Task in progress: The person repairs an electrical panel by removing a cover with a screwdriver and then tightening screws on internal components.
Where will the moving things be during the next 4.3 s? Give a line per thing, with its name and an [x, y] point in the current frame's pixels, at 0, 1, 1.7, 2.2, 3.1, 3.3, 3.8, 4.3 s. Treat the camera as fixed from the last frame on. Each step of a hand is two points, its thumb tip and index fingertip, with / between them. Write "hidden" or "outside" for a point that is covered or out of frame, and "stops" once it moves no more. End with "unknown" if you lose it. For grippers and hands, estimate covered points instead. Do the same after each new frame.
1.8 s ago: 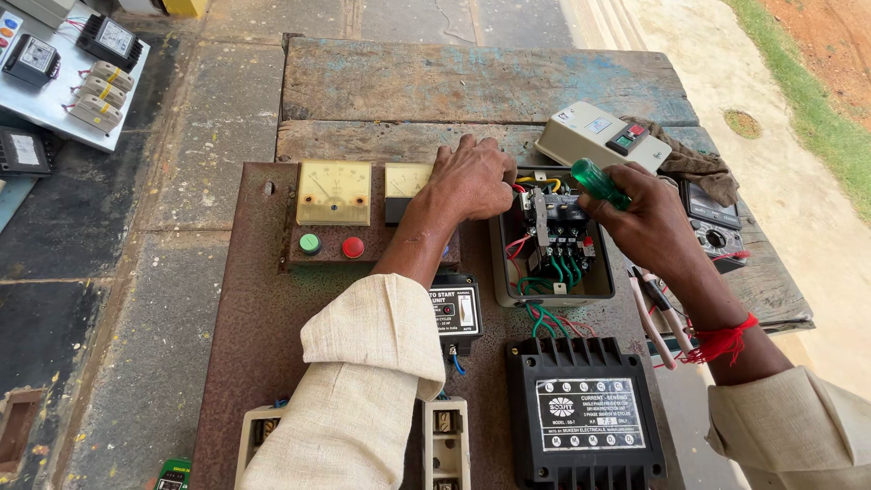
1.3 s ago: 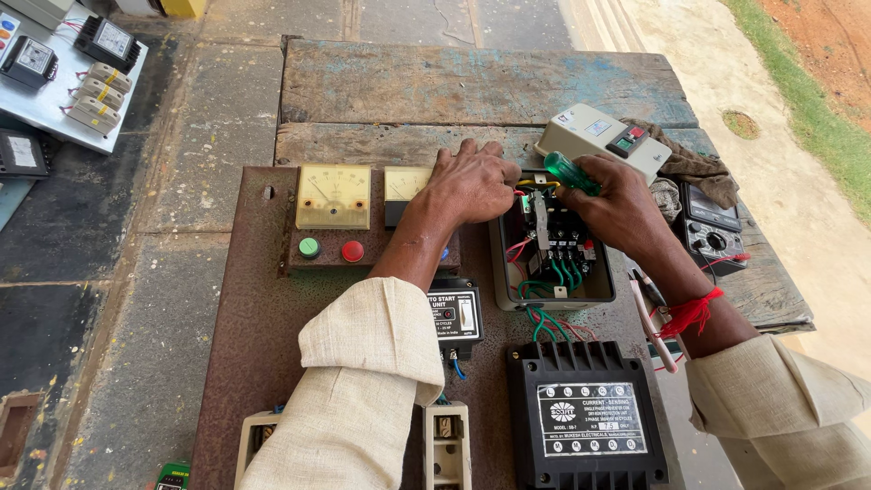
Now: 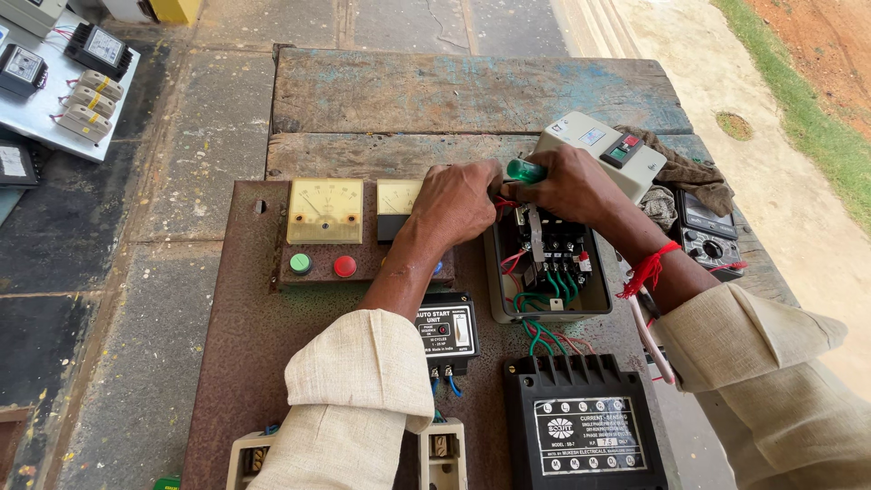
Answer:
green-handled screwdriver: [531, 173] [539, 161] [547, 166] [536, 166] [515, 168] [510, 164] [577, 155] [613, 225]
left hand: [481, 197]/[490, 179] [479, 187]/[490, 182] [492, 170]/[492, 181] [492, 170]/[485, 178] [490, 173]/[489, 185] [492, 172]/[490, 183] [506, 172]/[496, 181] [498, 204]/[506, 184]
right hand: [508, 194]/[525, 186] [522, 186]/[533, 189] [530, 179]/[542, 174] [523, 189]/[537, 179] [507, 192]/[528, 181] [511, 190]/[526, 178] [555, 167]/[574, 178] [613, 219]/[621, 217]

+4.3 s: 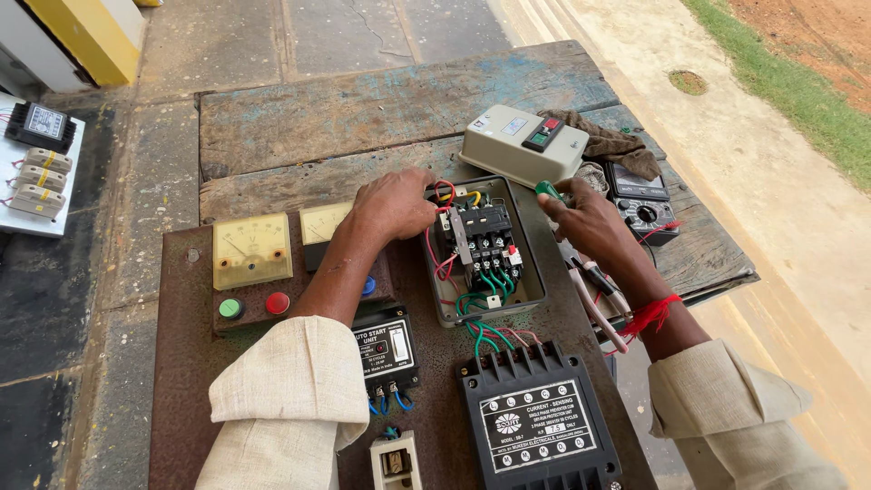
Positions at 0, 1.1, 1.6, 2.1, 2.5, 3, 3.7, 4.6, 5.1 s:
green-handled screwdriver: [555, 201] [586, 259] [586, 259] [586, 259] hidden hidden hidden hidden hidden
grey starter cover with push buttons: [525, 144] [521, 106] [536, 130] stops
brown electrical panel with meters: [381, 361] [381, 361] [378, 360] [381, 363] [382, 376] [381, 365] [393, 386] [431, 456] [441, 457]
red wire: [444, 199] [433, 205] [434, 197] [453, 199] [458, 208] [492, 233] [520, 257] [553, 301] [555, 313]
left hand: [428, 210]/[435, 188] [419, 207]/[430, 193] [415, 201]/[423, 192] [430, 193]/[435, 189] [434, 198]/[439, 194] [467, 226]/[474, 211] [488, 248]/[490, 228] [504, 251]/[536, 211] [513, 261]/[538, 239]
right hand: [543, 199]/[555, 194] [525, 161]/[556, 98] [533, 228]/[539, 220] [536, 244]/[563, 219] [547, 235]/[574, 195] [564, 248]/[588, 202] [502, 192]/[494, 180] [555, 233]/[545, 228] [587, 241]/[574, 234]

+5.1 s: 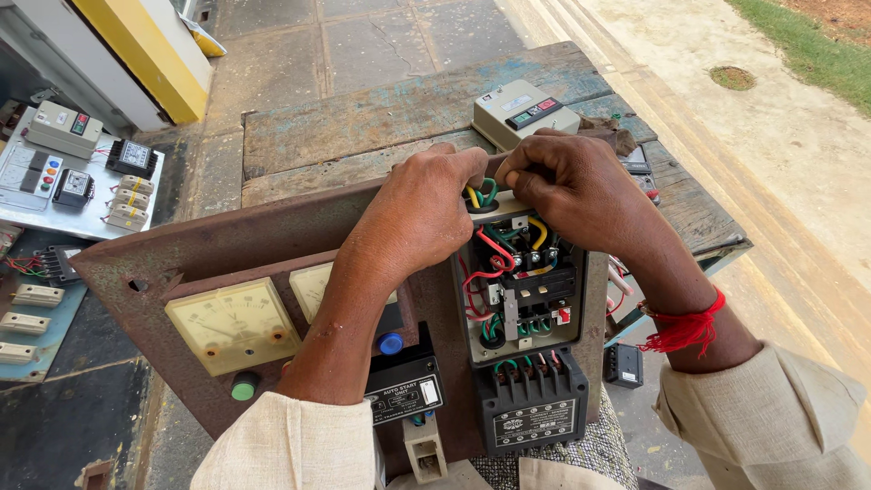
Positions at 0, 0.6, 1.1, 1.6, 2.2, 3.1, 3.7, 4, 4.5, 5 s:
green-handled screwdriver: hidden hidden hidden [622, 215] [622, 154] [642, 138] [614, 178] [614, 182] [609, 189] [636, 187]
red wire: [495, 248] [479, 258] [483, 260] [487, 258] [486, 263] [490, 276] [490, 273] [496, 276] [495, 276] [480, 266]
left hand: [455, 202]/[476, 183] [441, 209]/[470, 200] [442, 204]/[467, 191] [446, 207]/[475, 191] [447, 208]/[465, 190] [451, 218]/[474, 183] [462, 215]/[475, 190] [480, 227]/[484, 188] [474, 208]/[488, 189] [461, 191]/[479, 170]
right hand: [518, 182]/[509, 178] [620, 159]/[608, 161] [582, 236]/[590, 231] [607, 190]/[591, 193] [579, 157]/[572, 139] [536, 180]/[584, 185] [533, 188]/[558, 192] [525, 187]/[563, 203] [524, 205]/[560, 216] [572, 174]/[558, 176]

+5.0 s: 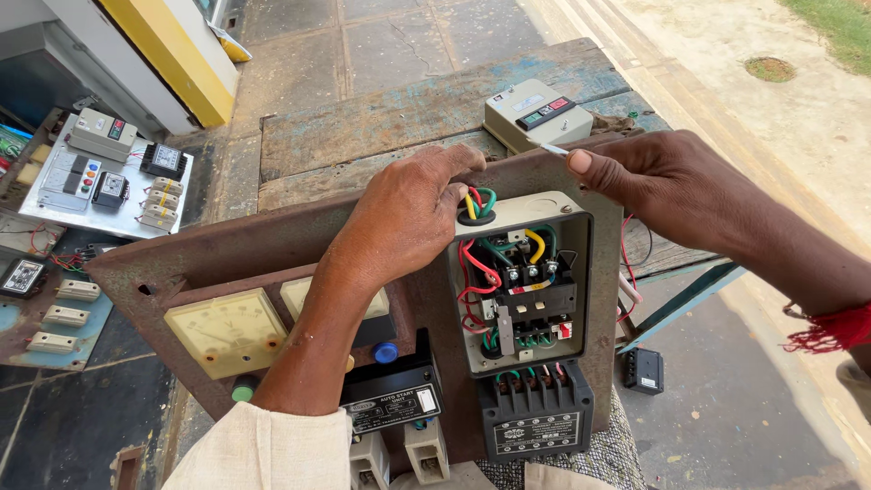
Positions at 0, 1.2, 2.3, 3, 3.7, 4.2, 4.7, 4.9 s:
green-handled screwdriver: [640, 184] [611, 181] [576, 178] [594, 179] [598, 186] [599, 196] stops
brown electrical panel with meters: [374, 340] [371, 345] [373, 334] [378, 334] [377, 349] [374, 355] stops
left hand: [460, 190]/[477, 169] [469, 191]/[486, 183] [470, 210]/[504, 182] [485, 184]/[477, 182] [503, 181]/[474, 183] [498, 189]/[480, 195] [511, 211]/[483, 194] [502, 195]/[485, 196]
right hand: [571, 171]/[560, 173] [529, 186]/[562, 208] [516, 184]/[522, 146] [552, 194]/[543, 147] [561, 198]/[544, 146] [563, 202]/[540, 149] stops

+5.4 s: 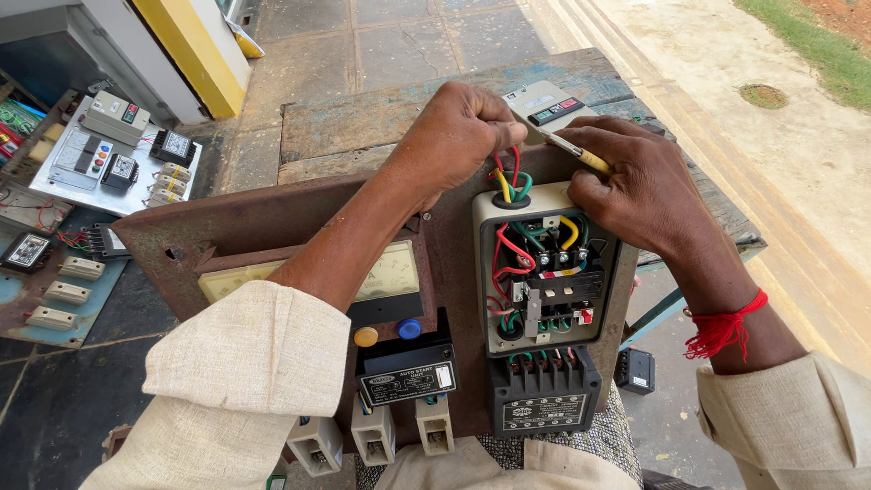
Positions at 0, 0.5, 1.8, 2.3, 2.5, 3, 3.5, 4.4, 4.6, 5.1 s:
green-handled screwdriver: [616, 176] [581, 165] [564, 163] [582, 165] [569, 163] [592, 171] [565, 161] [583, 176] [589, 185] [574, 181]
red wire: [510, 241] [511, 247] [519, 245] [521, 242] [520, 243] [521, 244] [519, 243] [530, 232] stops
left hand: [522, 139]/[518, 140] [501, 146]/[516, 123] [488, 166]/[507, 152] [492, 167]/[498, 156] [493, 165]/[501, 158] [488, 168]/[492, 157] [489, 172]/[497, 154] [502, 176]/[498, 157] [516, 187]/[503, 155] [506, 166]/[506, 149]
right hand: [580, 178]/[568, 132] [510, 170]/[512, 147] [513, 174]/[519, 161] [519, 163]/[536, 156] [515, 170]/[526, 160] [531, 173]/[530, 162] [510, 169]/[508, 152] [530, 181]/[522, 166] [516, 195]/[524, 163] [523, 190]/[505, 167]

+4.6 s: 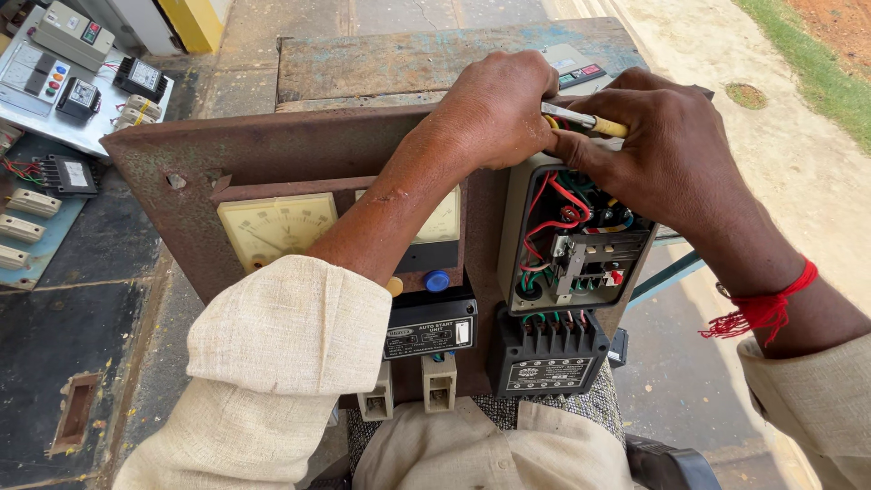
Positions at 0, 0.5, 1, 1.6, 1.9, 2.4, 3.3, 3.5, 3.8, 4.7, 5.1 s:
green-handled screwdriver: [642, 136] [625, 131] [635, 132] [633, 121] [657, 132] [653, 236] [726, 118] [718, 127] [730, 121] [709, 119] [702, 112]
red wire: [561, 192] [557, 191] [553, 201] [557, 203] [561, 198] [560, 206] [559, 222] stops
left hand: [552, 137]/[541, 102] [544, 114]/[544, 96] [538, 114]/[558, 98] [537, 128]/[558, 100] [538, 131]/[559, 101] [536, 169]/[561, 94] [540, 211]/[551, 88] [534, 204]/[556, 87] [532, 201]/[555, 87] [541, 196]/[560, 93] [524, 185]/[563, 95]
right hand: [560, 142]/[572, 108] [566, 138]/[551, 110] [566, 133]/[555, 109] [566, 130]/[561, 122] [576, 128]/[579, 118] [575, 216]/[592, 213] [621, 135]/[680, 83] [614, 143]/[669, 97] [621, 132]/[626, 109] [614, 147]/[595, 122] [601, 149]/[583, 115]

